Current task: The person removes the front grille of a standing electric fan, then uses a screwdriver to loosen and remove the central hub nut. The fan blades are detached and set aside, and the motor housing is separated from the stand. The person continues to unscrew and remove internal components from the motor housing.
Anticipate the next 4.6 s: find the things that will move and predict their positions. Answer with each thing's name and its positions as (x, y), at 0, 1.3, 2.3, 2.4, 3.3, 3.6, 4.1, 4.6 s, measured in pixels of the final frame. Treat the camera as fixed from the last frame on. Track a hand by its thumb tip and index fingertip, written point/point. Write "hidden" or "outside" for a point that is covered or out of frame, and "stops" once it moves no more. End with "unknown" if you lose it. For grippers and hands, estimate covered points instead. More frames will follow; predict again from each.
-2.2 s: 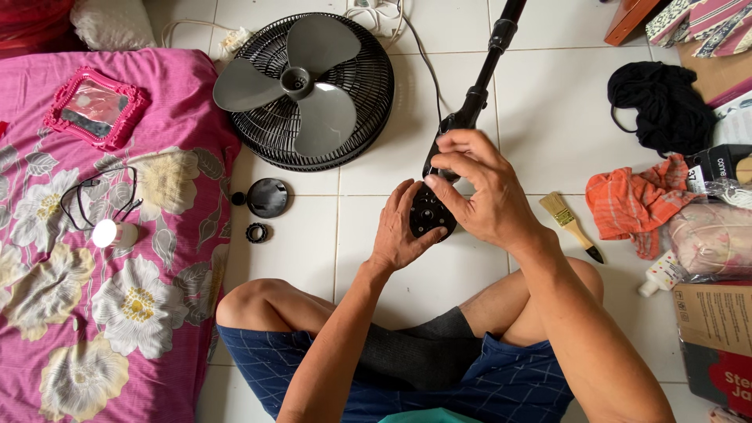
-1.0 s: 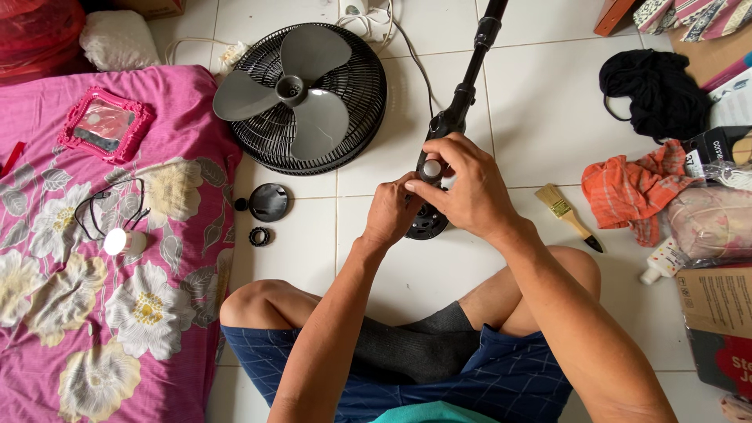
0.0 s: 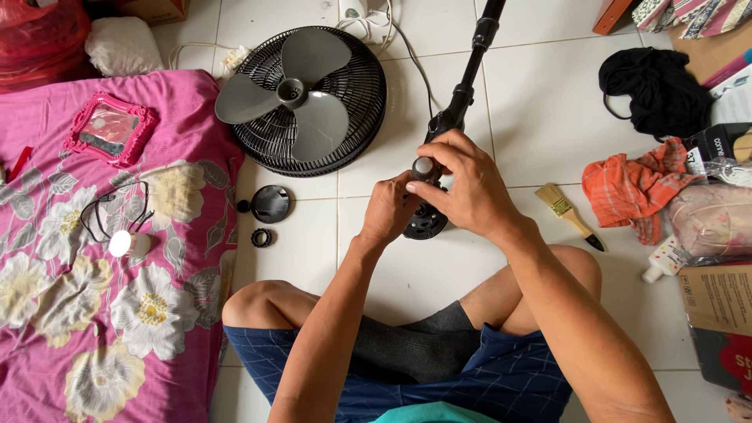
black fan motor housing with stand pole: (443, 129) (443, 132) (436, 144) (436, 140) (446, 139) (454, 140) (466, 162) (470, 164)
screwdriver with dark handle: (424, 169) (430, 170) (520, 201) (521, 195) stops
left hand: (423, 190)/(420, 184) (411, 200)/(408, 184) (429, 236)/(396, 181) (428, 236)/(395, 181) (447, 237)/(403, 184) (445, 239)/(411, 196) (379, 228)/(417, 217) (397, 232)/(422, 225)
right hand: (415, 186)/(422, 151) (422, 184)/(417, 152) (506, 172)/(521, 164) (504, 167)/(518, 157) (435, 115)/(448, 124) (436, 127)/(469, 134) (448, 140)/(473, 143) (462, 141)/(477, 141)

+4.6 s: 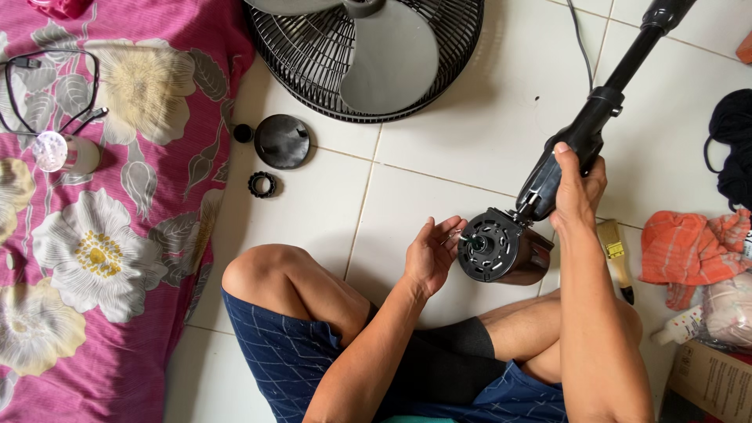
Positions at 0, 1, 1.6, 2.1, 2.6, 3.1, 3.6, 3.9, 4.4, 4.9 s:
left hand: (430, 218)/(460, 218) (427, 217)/(441, 207) (448, 230)/(476, 225) (480, 249)/(476, 239) (469, 243)/(467, 239) (458, 244)/(474, 244) (474, 247)/(475, 243) (477, 239)/(478, 252) (481, 252)/(481, 248) (480, 242)/(481, 249)
right hand: (562, 148)/(571, 148) (554, 144)/(575, 147) (538, 133)/(583, 142) (539, 137)/(582, 144) (489, 241)/(528, 205) (488, 283)/(492, 228) (496, 277)/(485, 230) (489, 283)/(489, 230) (482, 268)/(488, 223) (481, 274)/(507, 218)

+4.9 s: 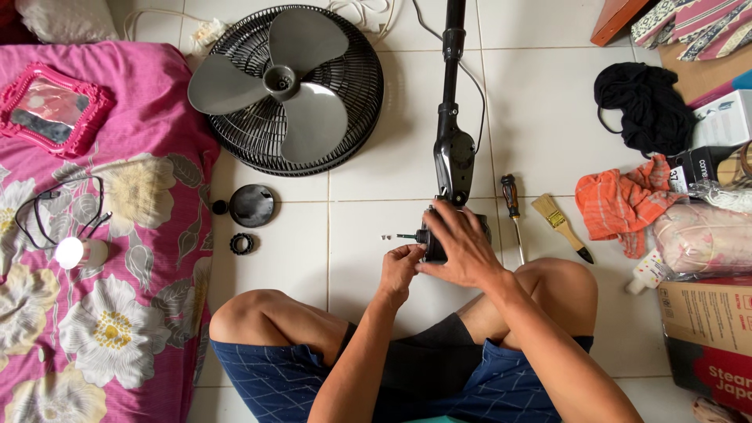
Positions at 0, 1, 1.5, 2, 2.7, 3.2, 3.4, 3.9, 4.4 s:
black fan motor housing with stand pole: (454, 168) (454, 158) (453, 155) (451, 153) (444, 158) (454, 157) (462, 153) (464, 155) (483, 154)
left hand: (423, 245)/(427, 250) (423, 243)/(423, 253) (425, 249)/(432, 251) (431, 255)/(448, 249) (433, 256)/(440, 262) (432, 250)/(439, 259) (421, 251)/(428, 255) (409, 247)/(414, 258) (402, 256)/(413, 261)
right hand: (424, 269)/(427, 214) (438, 180)/(488, 137) (445, 181)/(469, 124) (447, 179)/(452, 119) (437, 187)/(450, 122) (446, 184)/(468, 117) (450, 181)/(484, 119) (452, 178)/(489, 125) (471, 171)/(502, 119)

